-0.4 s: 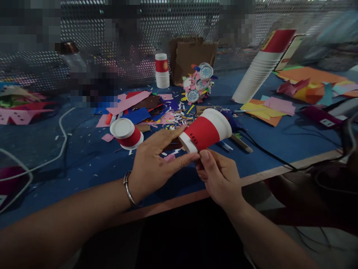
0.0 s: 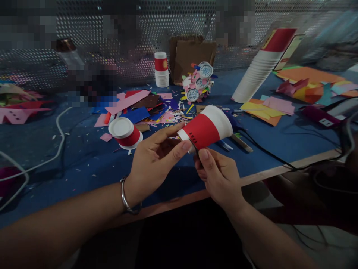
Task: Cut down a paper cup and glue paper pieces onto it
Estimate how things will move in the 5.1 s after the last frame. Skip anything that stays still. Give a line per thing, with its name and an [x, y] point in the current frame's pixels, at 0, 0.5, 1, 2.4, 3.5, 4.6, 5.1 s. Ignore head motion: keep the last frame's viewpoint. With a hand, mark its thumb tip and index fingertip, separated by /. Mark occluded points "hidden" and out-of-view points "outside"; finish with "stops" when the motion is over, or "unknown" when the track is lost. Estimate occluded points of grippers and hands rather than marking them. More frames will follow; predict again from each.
small dark snips: [195, 153] [197, 152] [197, 153] [196, 151] [198, 142] [197, 150] [196, 149]
left hand: [195, 145]/[189, 125] [193, 149]/[188, 125] [192, 149]/[187, 125] [196, 152]/[182, 131] [192, 148]/[181, 127] [192, 153]/[182, 135] [192, 153]/[182, 135]

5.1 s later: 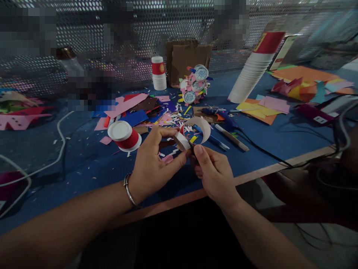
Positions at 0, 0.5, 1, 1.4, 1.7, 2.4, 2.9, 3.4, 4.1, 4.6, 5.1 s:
red and white paper cup: [195, 131] [195, 130] [189, 133] [188, 132] [205, 110] [234, 71] [258, 38] stops
white paper cup base: [182, 141] [182, 141] [166, 130] [176, 141] [187, 153] [195, 166] [191, 166] stops
red and white paper cup: [125, 137] [125, 137] [125, 137] [125, 137] [125, 137] [125, 137] [125, 137] [130, 108] [157, 116] [162, 118] [155, 110]
small dark snips: [192, 149] [192, 148] [208, 138] [201, 134] [232, 107] [237, 63] [239, 38] [189, 96] [180, 98] [181, 101] [172, 105]
left hand: [188, 153]/[178, 136] [189, 153]/[180, 138] [173, 136]/[162, 119] [182, 150]/[172, 134] [187, 163]/[181, 160] [195, 177]/[188, 178] [170, 143]/[175, 135] [148, 124]/[122, 94] [168, 124]/[154, 110] [156, 117]/[157, 120] [154, 119]/[146, 105]
right hand: [191, 144]/[193, 168] [193, 143]/[193, 166] [211, 138]/[202, 151] [193, 138]/[196, 134] [217, 114]/[220, 112] unknown

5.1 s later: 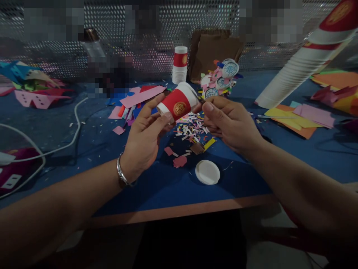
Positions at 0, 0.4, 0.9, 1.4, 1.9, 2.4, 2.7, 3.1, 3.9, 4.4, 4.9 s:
red and white paper cup: [178, 103] [178, 101] [175, 98] [172, 97] [178, 97] [179, 104] [188, 106] [191, 106] [193, 108] [193, 109] [195, 103]
small dark snips: [200, 100] [185, 120] [184, 120] [184, 121] [186, 119] [187, 123] [191, 124] [193, 124] [196, 126] [195, 127] [195, 123]
left hand: [173, 114]/[166, 97] [183, 117]/[166, 99] [182, 117]/[162, 98] [178, 120]/[157, 103] [181, 119]/[161, 100] [180, 123]/[161, 112] [190, 128]/[168, 113] [196, 127]/[170, 113] [196, 126]/[174, 119] [197, 126]/[174, 121] [191, 120]/[174, 109]
right hand: [199, 102]/[197, 115] [187, 120]/[194, 136] [187, 119]/[198, 137] [186, 120]/[198, 135] [187, 118]/[193, 134] [183, 117]/[189, 134] [183, 110]/[193, 132] [184, 108]/[196, 134] [187, 108]/[196, 133] stops

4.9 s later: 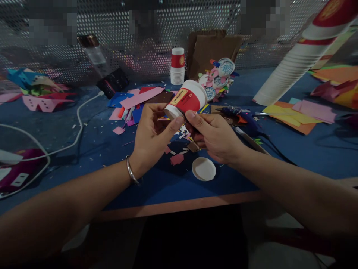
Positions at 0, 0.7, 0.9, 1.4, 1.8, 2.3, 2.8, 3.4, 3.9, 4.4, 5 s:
red and white paper cup: [186, 101] [186, 101] [188, 105] [182, 101] [178, 98] [186, 103] [185, 103] [185, 102] stops
small dark snips: [187, 121] [185, 122] [184, 121] [182, 118] [181, 117] [184, 122] [183, 122] [181, 118] [182, 118] [185, 125] [183, 120]
left hand: [184, 118]/[169, 108] [185, 120]/[173, 109] [191, 130]/[177, 108] [179, 117]/[170, 103] [176, 113]/[161, 99] [189, 124]/[169, 110] [185, 123]/[168, 110] [178, 116]/[173, 107] [182, 118]/[172, 104] [186, 129]/[174, 102] [179, 116]/[173, 105]
right hand: [180, 107]/[191, 130] [181, 114]/[192, 135] [181, 114]/[189, 135] [180, 112]/[189, 135] [179, 112]/[189, 135] [180, 113]/[190, 135] [179, 113]/[192, 136] [180, 115]/[193, 139] [181, 112]/[192, 137] [181, 114]/[190, 138] [183, 111]/[193, 136]

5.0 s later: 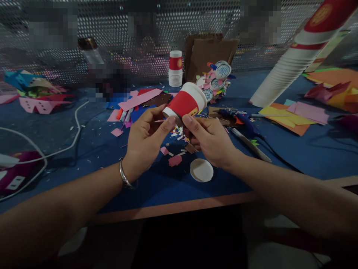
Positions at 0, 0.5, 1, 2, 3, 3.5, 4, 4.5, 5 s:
left hand: [177, 118]/[171, 108] [175, 119]/[169, 110] [177, 119]/[167, 109] [179, 122]/[168, 110] [185, 129]/[171, 111] [176, 116]/[171, 108] [179, 122]/[171, 106] [182, 124]/[170, 112] [184, 127]/[171, 108]

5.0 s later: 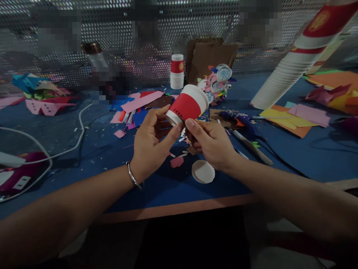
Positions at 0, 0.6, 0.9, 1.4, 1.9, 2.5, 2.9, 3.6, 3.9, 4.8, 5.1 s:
left hand: [186, 128]/[174, 110] [186, 132]/[176, 108] [178, 116]/[179, 110] [180, 120]/[180, 110] [179, 118]/[179, 109] [184, 119]/[179, 105] [183, 122]/[178, 105] [183, 126]/[177, 100] [185, 126]/[180, 103] [188, 126]/[180, 107] [189, 127]/[181, 105]

